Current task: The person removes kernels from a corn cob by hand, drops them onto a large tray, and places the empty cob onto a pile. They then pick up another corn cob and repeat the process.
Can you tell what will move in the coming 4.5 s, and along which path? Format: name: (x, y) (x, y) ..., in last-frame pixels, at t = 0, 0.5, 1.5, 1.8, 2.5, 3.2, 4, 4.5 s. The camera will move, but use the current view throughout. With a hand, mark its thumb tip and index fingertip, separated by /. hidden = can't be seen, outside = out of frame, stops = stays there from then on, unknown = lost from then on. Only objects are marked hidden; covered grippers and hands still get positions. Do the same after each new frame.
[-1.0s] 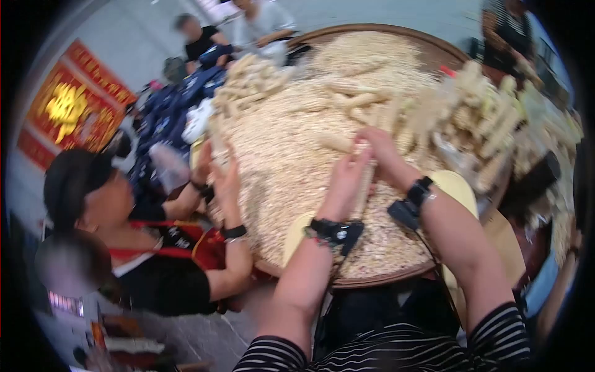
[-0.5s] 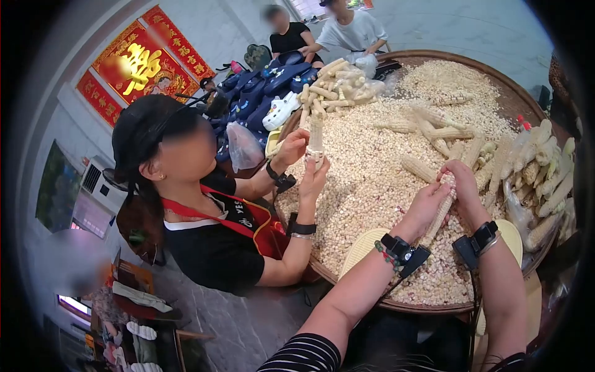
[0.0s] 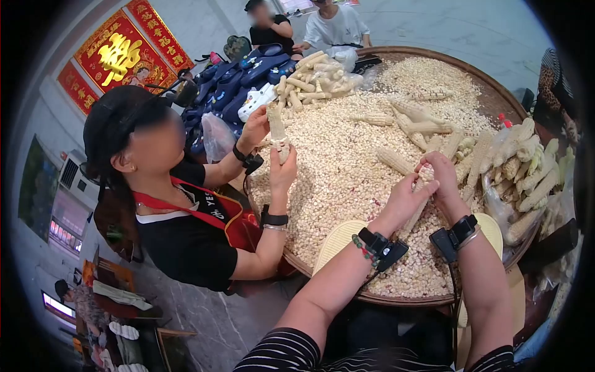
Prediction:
left hand: (430, 181)/(418, 176) (425, 178)/(423, 184) (423, 175)/(425, 185) (424, 171)/(429, 181) (427, 178)/(431, 190) (414, 171)/(417, 172) (433, 180)/(420, 170) (440, 181)/(420, 169)
right hand: (428, 158)/(423, 162) (427, 159)/(422, 162) (430, 156)/(424, 160) (434, 151)/(427, 159) (433, 151)/(427, 159) (438, 149)/(432, 155) stops

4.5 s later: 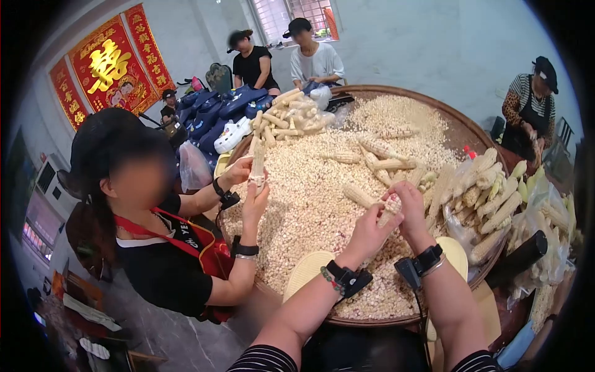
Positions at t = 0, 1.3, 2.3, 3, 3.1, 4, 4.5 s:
left hand: (399, 214)/(381, 203) (374, 200)/(385, 214) (393, 213)/(388, 219) (389, 209)/(384, 217) (387, 209)/(384, 218) (382, 207)/(386, 210) (382, 207)/(387, 218)
right hand: (397, 183)/(390, 191) (393, 185)/(387, 189) (392, 188)/(387, 193) (383, 188)/(381, 189) stops

